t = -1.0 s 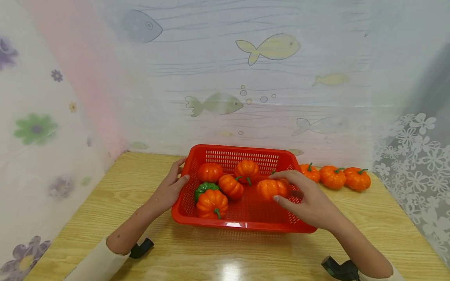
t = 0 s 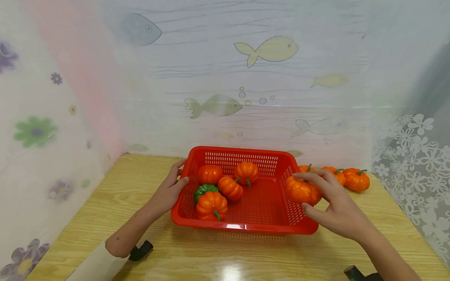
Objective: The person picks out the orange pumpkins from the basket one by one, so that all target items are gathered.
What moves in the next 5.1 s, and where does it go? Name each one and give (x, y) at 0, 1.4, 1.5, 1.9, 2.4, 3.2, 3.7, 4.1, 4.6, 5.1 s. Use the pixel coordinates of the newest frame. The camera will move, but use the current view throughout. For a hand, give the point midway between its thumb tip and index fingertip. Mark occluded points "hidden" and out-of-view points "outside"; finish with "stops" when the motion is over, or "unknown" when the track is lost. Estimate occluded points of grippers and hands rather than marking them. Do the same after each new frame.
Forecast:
orange toy pumpkin: (303, 190) (320, 192) (319, 193) (314, 195) (314, 198) (319, 201) stops
right hand: (296, 191) (311, 193) (310, 194) (307, 198) (307, 200) (314, 188) (298, 191) (274, 198) (248, 203) (226, 205)

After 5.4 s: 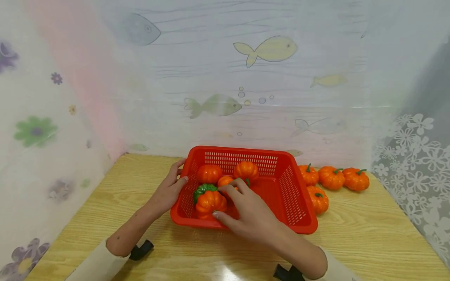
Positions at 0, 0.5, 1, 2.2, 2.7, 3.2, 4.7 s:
orange toy pumpkin: (211, 205) (209, 204) (209, 201) (214, 206) (222, 204) (245, 198) (328, 196)
right hand: (214, 203) (204, 198) (203, 198) (208, 207) (214, 203) (238, 197) (320, 193)

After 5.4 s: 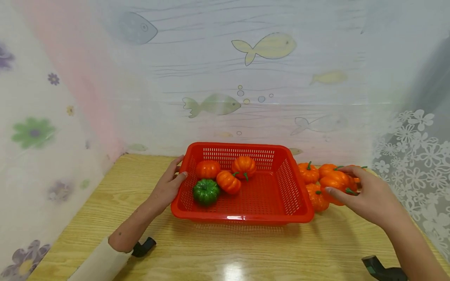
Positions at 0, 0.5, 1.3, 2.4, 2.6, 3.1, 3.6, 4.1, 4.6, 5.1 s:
orange toy pumpkin: (337, 187) (343, 188) (346, 197) (342, 198) stops
right hand: (330, 180) (336, 181) (342, 190) (338, 190) (339, 189) (336, 181) (318, 177) (299, 176) (280, 174) (260, 175)

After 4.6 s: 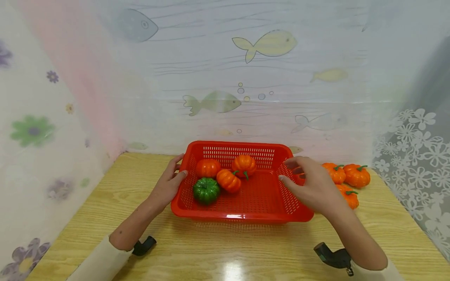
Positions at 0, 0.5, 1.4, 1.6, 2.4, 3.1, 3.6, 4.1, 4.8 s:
orange toy pumpkin: (229, 180) (229, 180) (229, 180) (229, 180) (227, 188) (230, 190) (234, 186) (242, 178) (272, 175)
right hand: (281, 172) (260, 173) (232, 173) (229, 174) (224, 183) (223, 191) (225, 186) (234, 181) (262, 180)

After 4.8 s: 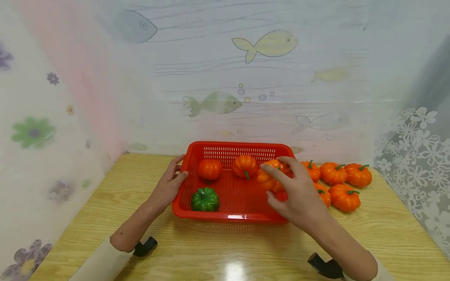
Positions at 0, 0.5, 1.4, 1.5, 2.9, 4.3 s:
orange toy pumpkin: (273, 176) (297, 178) (338, 186) (340, 185) (375, 188) (371, 199)
right hand: (263, 181) (289, 182) (329, 188) (331, 187) (370, 184) (367, 189)

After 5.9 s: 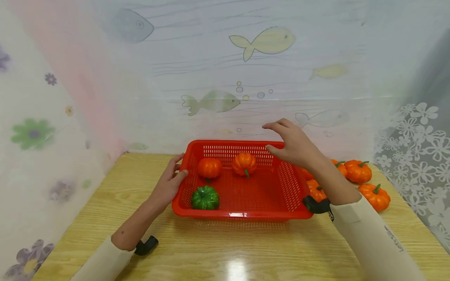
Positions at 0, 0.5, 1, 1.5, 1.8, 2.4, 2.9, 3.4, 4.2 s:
orange toy pumpkin: (244, 165) (244, 165) (244, 165) (244, 166) (244, 167) (244, 163) (250, 156) (267, 156) (304, 173)
right hand: (263, 138) (243, 155) (241, 162) (240, 168) (239, 168) (241, 164) (248, 157) (265, 156) (299, 173)

